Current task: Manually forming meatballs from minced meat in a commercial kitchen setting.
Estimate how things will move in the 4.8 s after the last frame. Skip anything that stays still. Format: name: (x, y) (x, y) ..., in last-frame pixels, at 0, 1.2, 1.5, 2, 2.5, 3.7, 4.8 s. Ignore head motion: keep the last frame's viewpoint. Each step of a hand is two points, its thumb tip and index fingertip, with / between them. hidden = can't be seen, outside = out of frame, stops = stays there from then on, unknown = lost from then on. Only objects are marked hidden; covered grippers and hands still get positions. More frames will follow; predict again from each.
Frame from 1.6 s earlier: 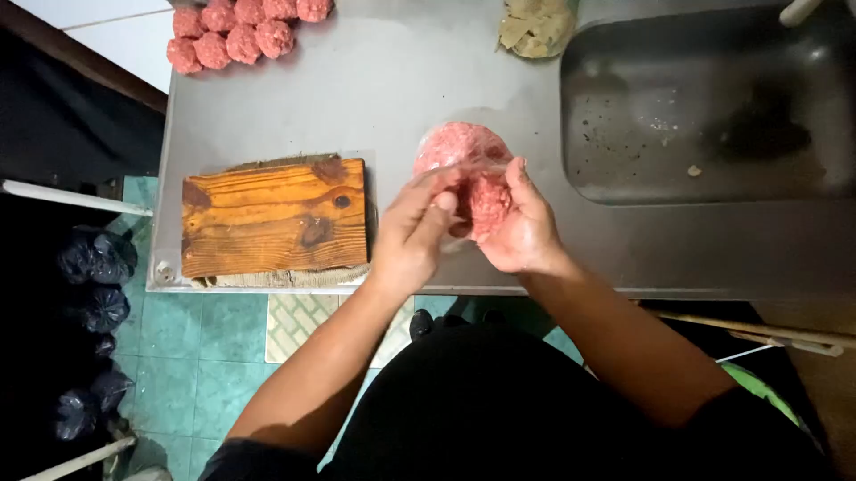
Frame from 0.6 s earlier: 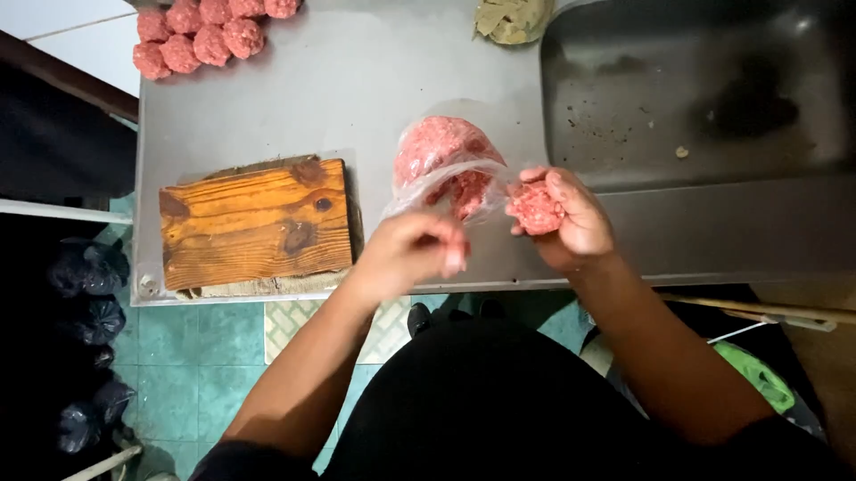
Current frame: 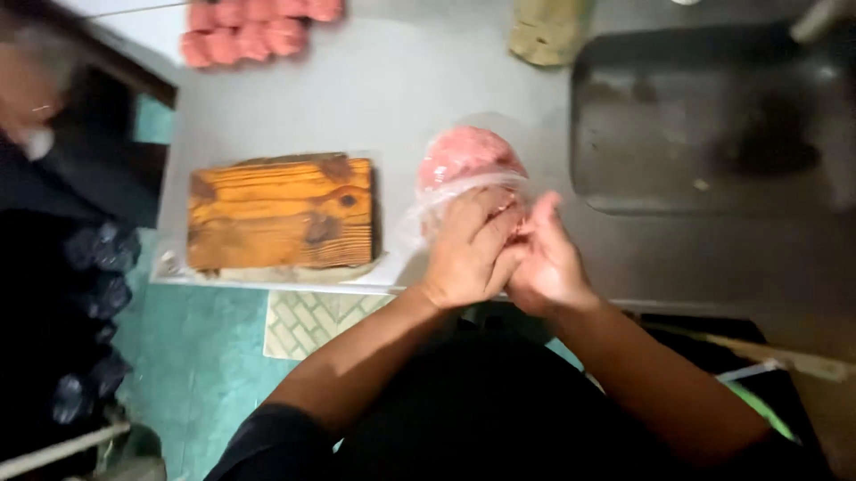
raw meatball: (514, 224) (438, 191) (364, 142) (322, 41) stops
left hand: (521, 244)/(513, 206) (411, 211)/(401, 166) (360, 143)/(359, 138) outside (312, 76)/(310, 71) (286, 33)/(288, 25) (356, 199)/(353, 192)
right hand: (553, 200)/(486, 209) (475, 144)/(416, 166) (356, 155)/(378, 146) (538, 256)/(539, 240) (612, 299)/(582, 286) (527, 294)/(556, 271) (496, 162)/(472, 182)

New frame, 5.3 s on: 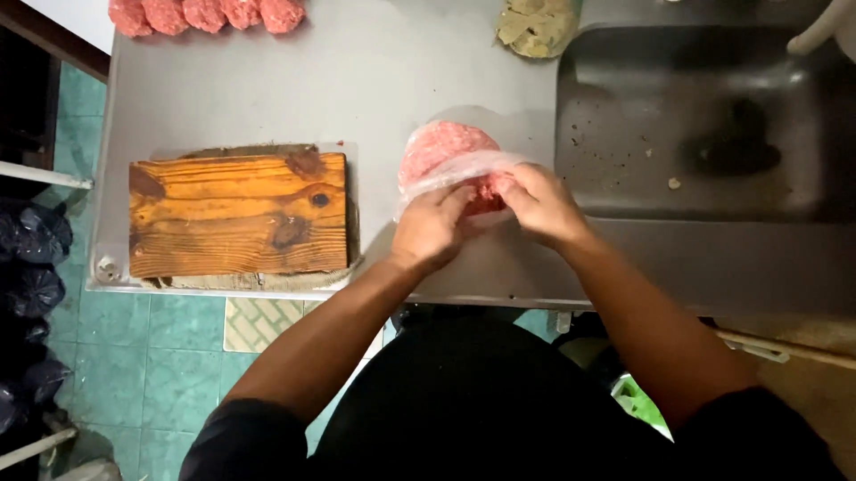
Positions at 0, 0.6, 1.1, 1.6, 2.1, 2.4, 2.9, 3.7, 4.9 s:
clear plastic bag of minced meat: (452, 167) (456, 165) (450, 179) (465, 188) (465, 188) (451, 177) (447, 184) (450, 176) hidden
raw meatball: hidden hidden hidden (497, 222) (540, 210) (535, 217) (521, 213) (481, 252) hidden
left hand: (453, 212)/(462, 186) (489, 227)/(492, 204) (464, 248)/(464, 236) (482, 245)/(471, 188) (440, 200)/(436, 198) (435, 216)/(439, 195) (451, 218)/(446, 199) (429, 225)/(429, 223) (448, 181)/(445, 177)
right hand: (500, 185)/(495, 171) (509, 199)/(483, 170) (492, 207)/(478, 187) (545, 164)/(477, 188) (592, 161)/(538, 176) (586, 168)/(533, 180) (572, 164)/(520, 177) (530, 211)/(474, 222) unknown

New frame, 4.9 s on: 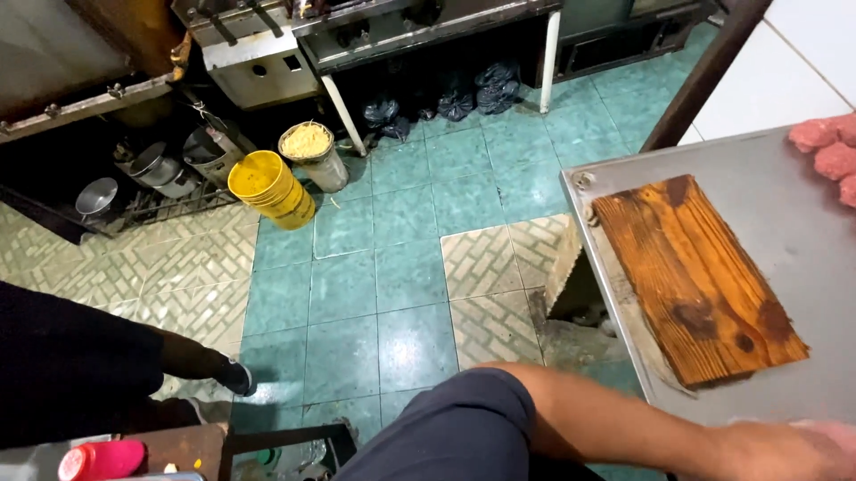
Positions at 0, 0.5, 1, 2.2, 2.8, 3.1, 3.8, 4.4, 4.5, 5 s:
raw meatball: hidden hidden hidden outside outside outside outside outside outside (807, 386)

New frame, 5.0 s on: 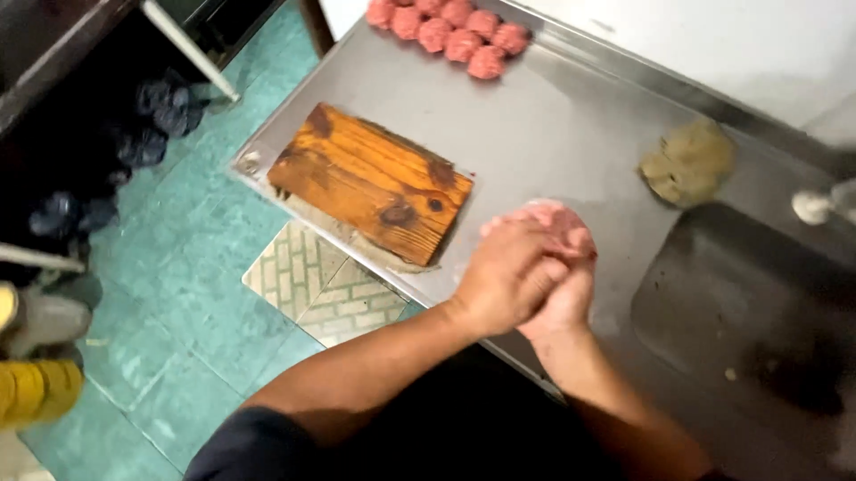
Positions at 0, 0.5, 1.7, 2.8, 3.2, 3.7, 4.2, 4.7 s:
clear plastic bag of minced meat: (555, 227) (555, 227) (535, 242) (566, 231) (544, 238) (543, 249) stops
raw meatball: (462, 218) (408, 183) (362, 40) stops
raw meatball: hidden hidden hidden hidden hidden (537, 240) (528, 249) (582, 296)
left hand: (546, 258)/(544, 230) (408, 162)/(418, 155) (463, 189)/(472, 183) (562, 273)/(571, 249) (521, 291)/(526, 283) (525, 265)/(544, 248) (531, 250)/(539, 235) (592, 314)/(610, 269)
right hand: (581, 226)/(543, 211) (453, 171)/(442, 146) (578, 227)/(566, 231) (589, 252)/(586, 227) (571, 255)/(567, 228) (557, 269)/(561, 251) (538, 300)/(534, 300) (606, 289)/(576, 275)

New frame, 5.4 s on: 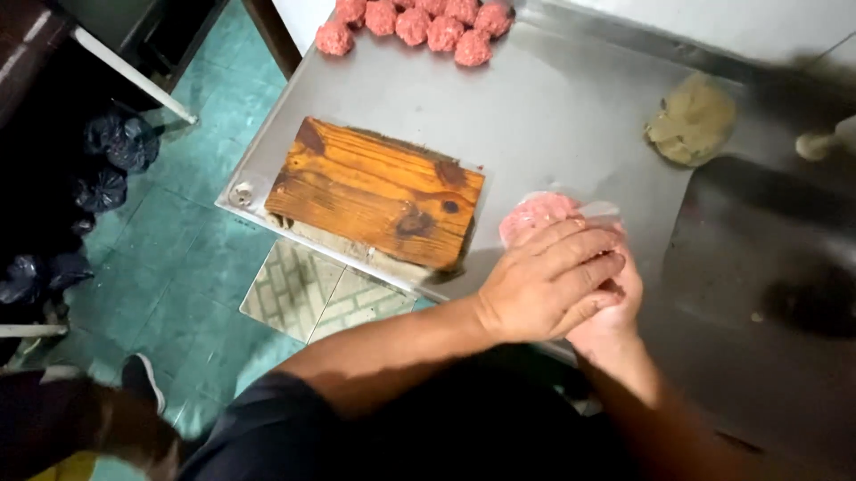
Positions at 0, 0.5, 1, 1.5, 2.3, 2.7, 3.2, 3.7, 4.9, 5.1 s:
raw meatball: hidden hidden (492, 256) (562, 288) (602, 290) (665, 291) (579, 265) (595, 269) (450, 212) (383, 134)
left hand: (605, 295)/(608, 251) (466, 261)/(479, 222) (459, 250)/(474, 212) (558, 324)/(572, 270) (595, 316)/(607, 292) (578, 279)/(601, 246) (574, 231)/(603, 232) (606, 287)/(618, 249) (448, 209)/(450, 185) (390, 136)/(386, 117)
right hand: (625, 235)/(578, 229) (520, 216)/(476, 195) (544, 245)/(505, 231) (564, 295)/(576, 253) (598, 299)/(617, 259) (677, 302)/(693, 265) (697, 283)/(654, 233) (638, 241)/(583, 232) (484, 190)/(459, 165) (487, 184)/(486, 192)

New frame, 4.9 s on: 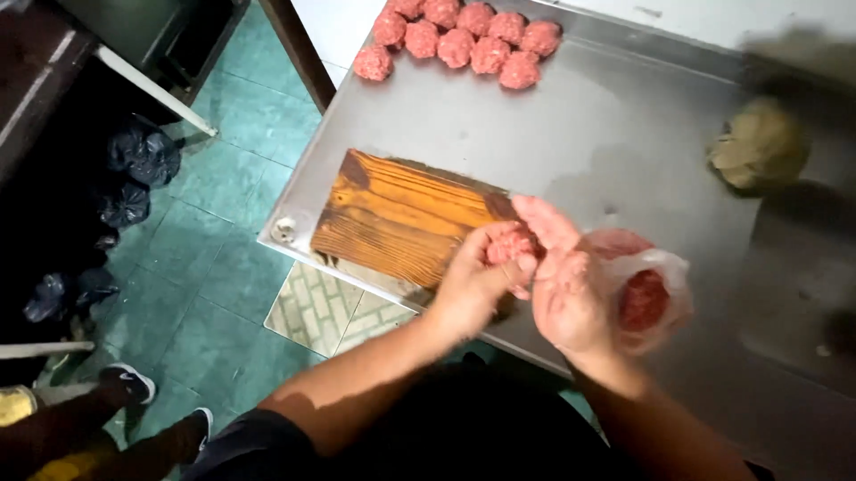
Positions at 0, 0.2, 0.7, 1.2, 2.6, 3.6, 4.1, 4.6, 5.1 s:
clear plastic bag of minced meat: (634, 287) (634, 287) (634, 287) (618, 282) (687, 275) (665, 271) (644, 273) (664, 255) (646, 276)
raw meatball: (511, 249) (427, 158) (408, 72) stops
left hand: (518, 254)/(513, 221) (439, 165)/(434, 144) (381, 20)/(383, 16) (542, 237)/(556, 227) (669, 328)/(687, 302) (624, 292)/(636, 261) (560, 309)/(566, 299) (636, 303)/(647, 275) (604, 322)/(612, 303)
right hand: (586, 255)/(543, 217) (562, 226)/(562, 234) (660, 341)/(681, 348) (682, 300)/(680, 299) (718, 267)/(707, 248) (647, 340)/(662, 318) (625, 353)/(627, 334) (658, 278)/(657, 261) (654, 292)/(652, 271)

